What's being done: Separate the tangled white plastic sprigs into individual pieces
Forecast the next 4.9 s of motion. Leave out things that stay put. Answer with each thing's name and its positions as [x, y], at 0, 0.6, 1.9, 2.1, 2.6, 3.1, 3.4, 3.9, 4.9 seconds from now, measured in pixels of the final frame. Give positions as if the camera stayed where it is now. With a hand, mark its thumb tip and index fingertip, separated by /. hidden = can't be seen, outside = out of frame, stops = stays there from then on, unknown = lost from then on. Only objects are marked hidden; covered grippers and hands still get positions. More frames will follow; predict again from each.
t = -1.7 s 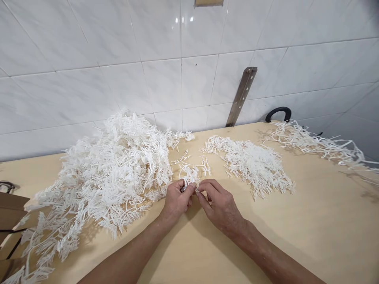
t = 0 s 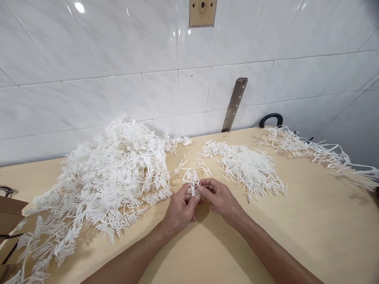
white plastic branched sprig: [192, 177] [195, 178] [195, 184] [195, 182] [194, 181] [194, 181] [195, 181] [196, 181] [197, 184]
left hand: [201, 195]/[199, 191] [199, 192]/[198, 198] [199, 198]/[194, 210] [197, 191]/[191, 203] [197, 190]/[191, 198] [199, 190]/[189, 199] [201, 193]/[192, 200] [199, 190]/[192, 200] [203, 195]/[193, 206]
right hand: [199, 186]/[197, 185] [201, 186]/[200, 187] [199, 190]/[198, 189] [200, 189]/[197, 189] [200, 189]/[198, 188] [201, 190]/[198, 188] [202, 188]/[199, 187] [200, 195]/[198, 197] [200, 189]/[201, 194]

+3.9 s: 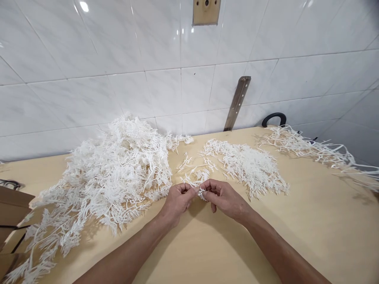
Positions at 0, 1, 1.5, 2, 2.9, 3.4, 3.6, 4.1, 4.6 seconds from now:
right hand: [202, 191]/[199, 193] [201, 186]/[203, 191] [203, 186]/[201, 187] [203, 188]/[201, 190] [203, 189]/[202, 191] [205, 188]/[202, 190] [206, 187]/[203, 191] [229, 174]/[227, 173] [203, 188]/[200, 190]

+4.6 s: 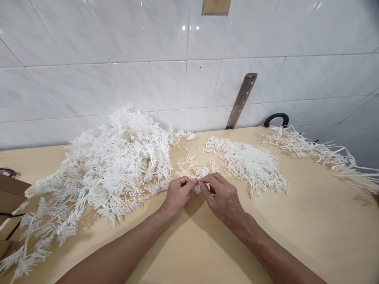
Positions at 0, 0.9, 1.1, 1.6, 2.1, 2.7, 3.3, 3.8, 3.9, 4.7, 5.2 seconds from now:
right hand: [204, 183]/[200, 185] [207, 184]/[205, 187] [207, 184]/[204, 187] [212, 177]/[208, 179] [205, 183]/[204, 183] [205, 182]/[202, 185] [219, 176]/[217, 179] [221, 177]/[218, 177] [213, 182]/[209, 182] [205, 184]/[200, 185] [204, 183]/[201, 185]

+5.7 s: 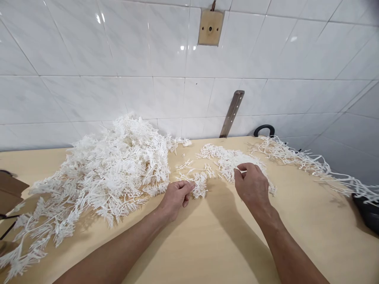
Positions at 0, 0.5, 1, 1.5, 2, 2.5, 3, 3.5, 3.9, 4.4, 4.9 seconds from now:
right hand: [236, 170]/[235, 170] [196, 188]/[197, 192] [198, 185]/[199, 192] [199, 189]/[201, 194] [196, 189]/[200, 194] [196, 188]/[202, 196] [197, 190]/[202, 197] [198, 193]/[201, 195] [197, 192]/[201, 197] [198, 191]/[200, 193] [240, 171]/[242, 169]

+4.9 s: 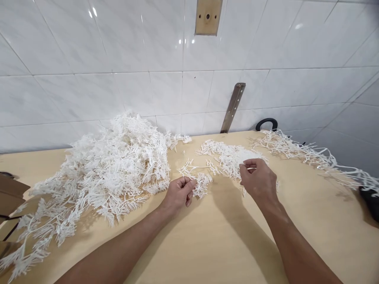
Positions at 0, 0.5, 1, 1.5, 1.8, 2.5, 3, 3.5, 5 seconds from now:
white plastic branched sprig: [200, 179] [196, 176] [197, 175] [196, 174] [199, 178] [197, 178] [200, 182] [209, 186] [194, 192]
left hand: [198, 181]/[192, 189] [195, 176]/[191, 185] [198, 179]/[192, 188] [197, 179]/[191, 187] [198, 183]/[192, 188] [185, 184]/[183, 185] [196, 199]/[196, 199] [204, 219]/[215, 219] [190, 173]/[191, 186]
right hand: [241, 166]/[244, 164] [198, 189]/[193, 185] [198, 187]/[197, 192] [193, 198]/[192, 204] [238, 166]/[239, 164] [220, 175]/[220, 176] [211, 174]/[208, 175] [207, 179]/[207, 186] [200, 199]/[200, 198]

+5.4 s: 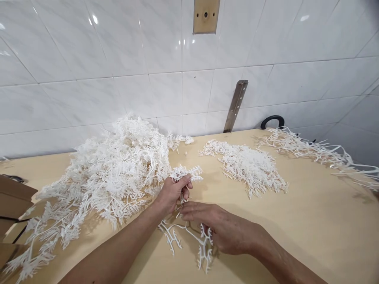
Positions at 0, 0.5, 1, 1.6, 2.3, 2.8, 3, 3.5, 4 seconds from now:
white plastic branched sprig: [187, 199] [191, 207] [191, 199] [192, 198] [193, 197] [194, 198] [194, 197] [194, 200] [191, 192]
left hand: [191, 174]/[191, 188] [197, 178]/[182, 191] [194, 176]/[192, 189] [196, 178]/[196, 192] [199, 181]/[192, 196] [202, 184]/[188, 198] [200, 183]/[188, 197] [206, 188]/[190, 197] [199, 181]/[186, 196]
right hand: [203, 232]/[176, 224] [221, 196]/[207, 200] [204, 199]/[204, 207] [202, 186]/[202, 188] [203, 187]/[206, 192] [205, 185]/[206, 187] [206, 184]/[206, 187] [212, 183]/[209, 188] [225, 174]/[222, 171]

